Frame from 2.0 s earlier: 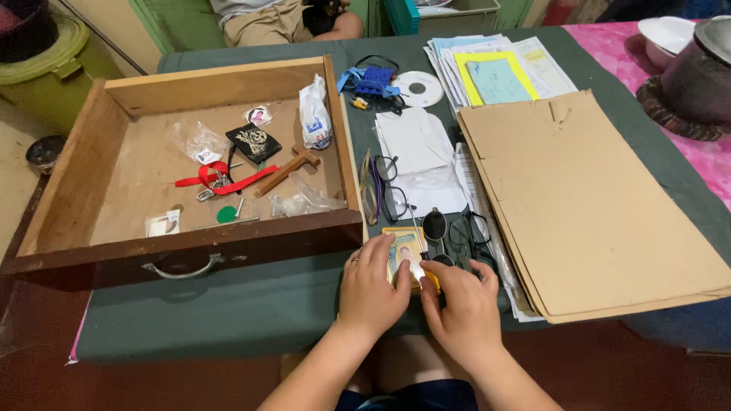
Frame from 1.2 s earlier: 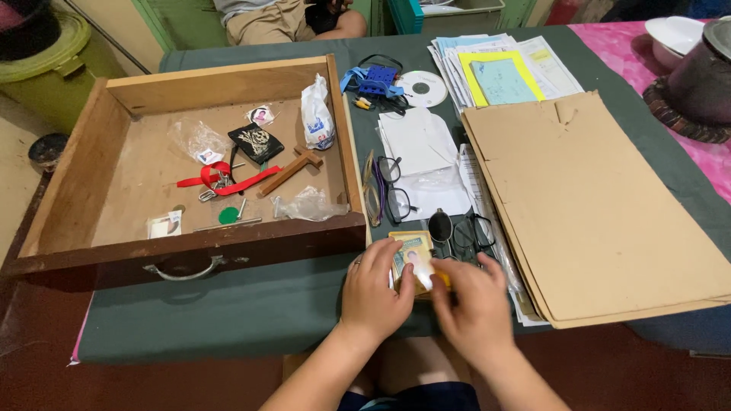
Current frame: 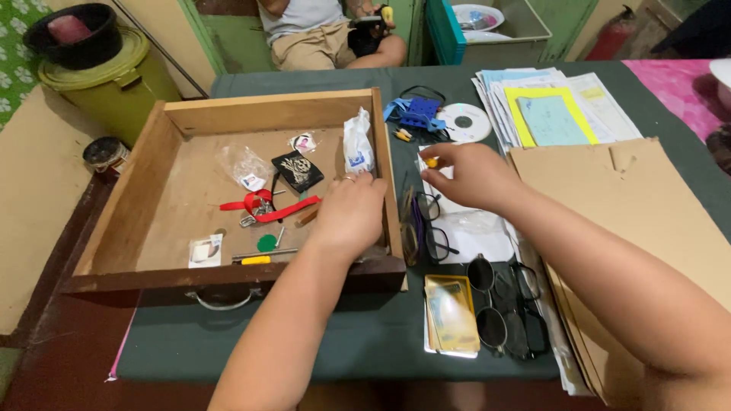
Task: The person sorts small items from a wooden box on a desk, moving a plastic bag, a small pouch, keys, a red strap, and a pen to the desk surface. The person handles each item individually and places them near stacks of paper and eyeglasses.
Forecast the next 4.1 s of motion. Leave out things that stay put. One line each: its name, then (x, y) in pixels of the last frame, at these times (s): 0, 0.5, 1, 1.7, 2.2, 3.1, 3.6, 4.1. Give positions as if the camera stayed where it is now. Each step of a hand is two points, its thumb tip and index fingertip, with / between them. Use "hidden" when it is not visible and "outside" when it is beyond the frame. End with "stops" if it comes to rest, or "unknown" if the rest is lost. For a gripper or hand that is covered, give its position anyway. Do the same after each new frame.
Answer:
small yellow-handled screwdriver: (432, 162) (409, 166) (409, 176) (400, 179) (391, 183) hidden hidden hidden
left hand: (375, 199)/(379, 194) (373, 205)/(378, 196) (373, 206)/(379, 199) (367, 194)/(369, 192) (240, 175)/(248, 173) (235, 205)/(243, 206) (245, 211)/(251, 207) (240, 205)/(251, 200)
right hand: (428, 175)/(423, 158) (413, 172)/(405, 162) (418, 178)/(403, 171) (384, 167)/(363, 147) (342, 192)/(319, 180) (287, 161)/(278, 167) (297, 198)/(290, 197) (308, 210)/(305, 202)

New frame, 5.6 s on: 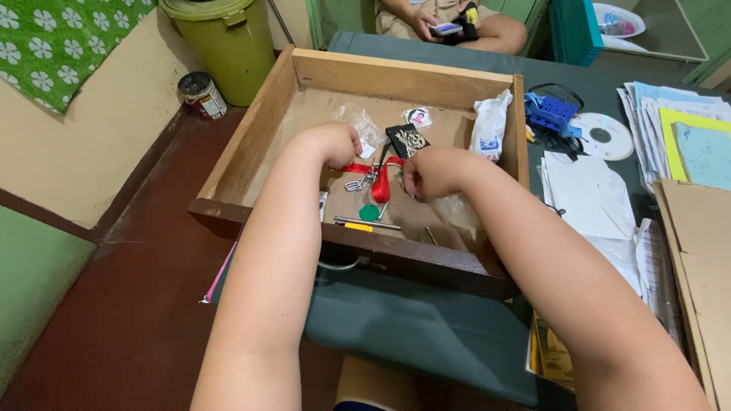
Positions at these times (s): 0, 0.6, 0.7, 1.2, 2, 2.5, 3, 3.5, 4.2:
wooden cross: (437, 187) (437, 187) (437, 187) (437, 187) (437, 187) (437, 187) (426, 166) (415, 146) (417, 145)
white plastic bag with blue print: (490, 126) (490, 126) (490, 126) (490, 126) (468, 123) (456, 122) (427, 121) (425, 91) (427, 85)
black pouch with skull print: (408, 140) (408, 140) (408, 140) (405, 148) (370, 164) (374, 158) (366, 168) (351, 164) (351, 164)
red lanyard with metal clips: (377, 179) (375, 187) (380, 190) (387, 195) (387, 195) (387, 195) (387, 195) (365, 179) (360, 177)
left hand: (347, 159)/(357, 158) (344, 215)/(333, 204) (345, 205)/(336, 207) (357, 194)/(346, 194) (348, 176)/(347, 163) (368, 157)/(362, 140) (369, 150)/(364, 141) (387, 171)/(384, 151) (393, 152)/(392, 147)
right hand: (417, 199)/(412, 194) (392, 195)/(382, 184) (400, 195)/(387, 187) (403, 177)/(416, 135) (466, 122)/(470, 86) (453, 130)/(469, 88) (433, 151)/(439, 114) (419, 118)/(432, 92) (408, 113)/(432, 90)

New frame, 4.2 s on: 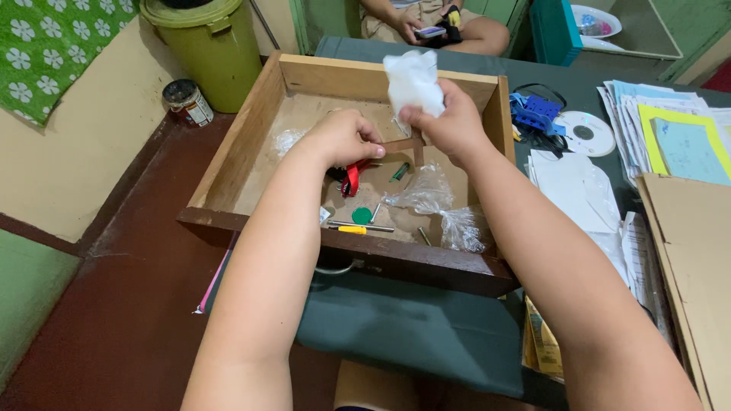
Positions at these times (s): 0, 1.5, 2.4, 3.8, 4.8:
wooden cross: (405, 145) (413, 116) (464, 105) outside (590, 62)
white plastic bag with blue print: (413, 86) (408, 110) (416, 89) (714, 93) (551, 86)
left hand: (382, 154)/(381, 148) (388, 140)/(366, 138) (392, 125)/(379, 103) (608, 113)/(633, 90) (560, 93)/(565, 77)
right hand: (396, 114)/(418, 91) (376, 141)/(387, 103) (395, 118)/(407, 77) (661, 93)/(687, 72) (527, 87)/(538, 84)

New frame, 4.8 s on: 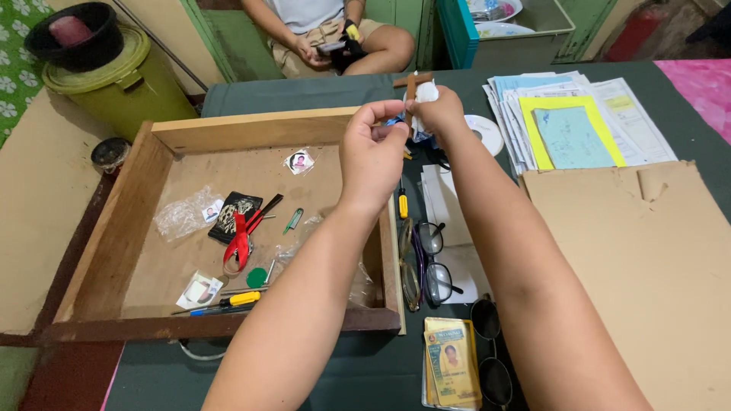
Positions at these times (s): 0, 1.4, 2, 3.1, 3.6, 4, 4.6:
wooden cross: (411, 97) (408, 87) (401, 102) (504, 89) (473, 84) (467, 79) (482, 92)
white plastic bag with blue print: (425, 100) (423, 92) (415, 102) (524, 90) (489, 86) (480, 82) (504, 89)
left hand: (403, 125)/(403, 109) (384, 119)/(386, 97) (395, 143)/(400, 117) (406, 172)/(411, 143) (414, 171)/(414, 139) (410, 176)/(414, 141) (408, 171)/(414, 143)
right hand: (407, 103)/(421, 96) (407, 96)/(414, 84) (402, 111)/(410, 100) (507, 97)/(530, 70) (475, 91)/(486, 72) (470, 89)/(488, 66) (493, 99)/(491, 57)

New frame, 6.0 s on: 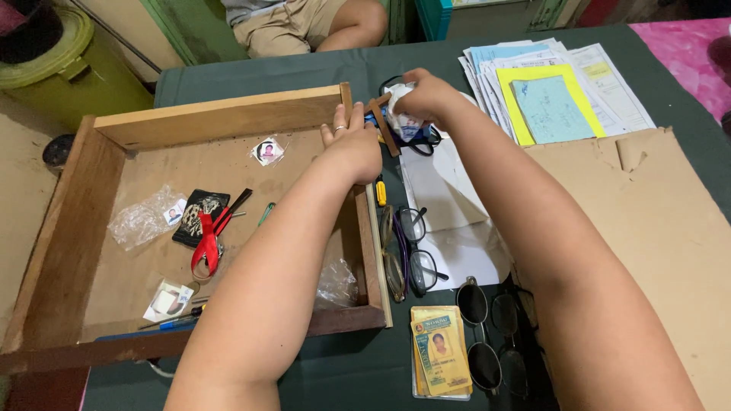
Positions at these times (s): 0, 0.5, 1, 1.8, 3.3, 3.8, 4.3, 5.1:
white plastic bag with blue print: (401, 108) (398, 122) (389, 118) (402, 142) stops
black pouch with skull print: (201, 218) (201, 218) (201, 218) (201, 218) (210, 212) (209, 223) (219, 222) (218, 223)
left hand: (364, 153)/(368, 127) (358, 156)/(369, 126) (357, 160)/(369, 125) (330, 156)/(338, 146) (188, 244)/(193, 218) (201, 249)/(188, 238) (209, 254)/(210, 244) (223, 263)/(231, 250)
right hand: (391, 112)/(404, 80) (396, 155)/(390, 116) (380, 146)/(387, 116) (385, 175)/(370, 150) (264, 243)/(260, 233) (262, 242)/(261, 232) (273, 236)/(265, 229) (272, 234)/(270, 226)

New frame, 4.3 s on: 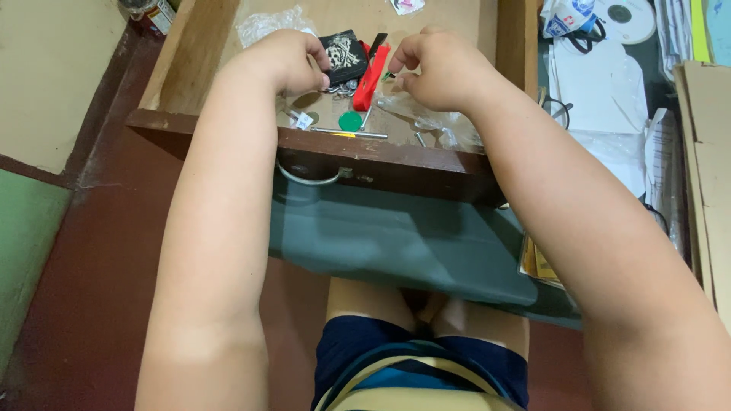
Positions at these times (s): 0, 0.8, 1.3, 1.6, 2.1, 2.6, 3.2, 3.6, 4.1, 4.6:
black pouch with skull print: (342, 56) (345, 51) (335, 41) (336, 23) (345, 14) (349, 23) (371, 38) (374, 28) (372, 31) (392, 5)
left hand: (326, 86)/(328, 76) (344, 95)/(351, 86) (312, 36)/(325, 34) (316, 16)/(322, 12) (316, 14)/(325, 11) (319, 19)/(328, 20) (337, 26)/(347, 29) (365, 43)/(349, 1) (356, 38)/(336, 31) (360, 5)/outside
right hand: (403, 80)/(394, 71) (403, 76)/(400, 69) (404, 76)/(402, 71) (404, 77)/(403, 71) (410, 68)/(406, 64) (407, 67)/(402, 64) (394, 44)/(390, 38) (401, 26)/(399, 19) (389, 49)/(391, 23) (410, 23)/(410, 4)

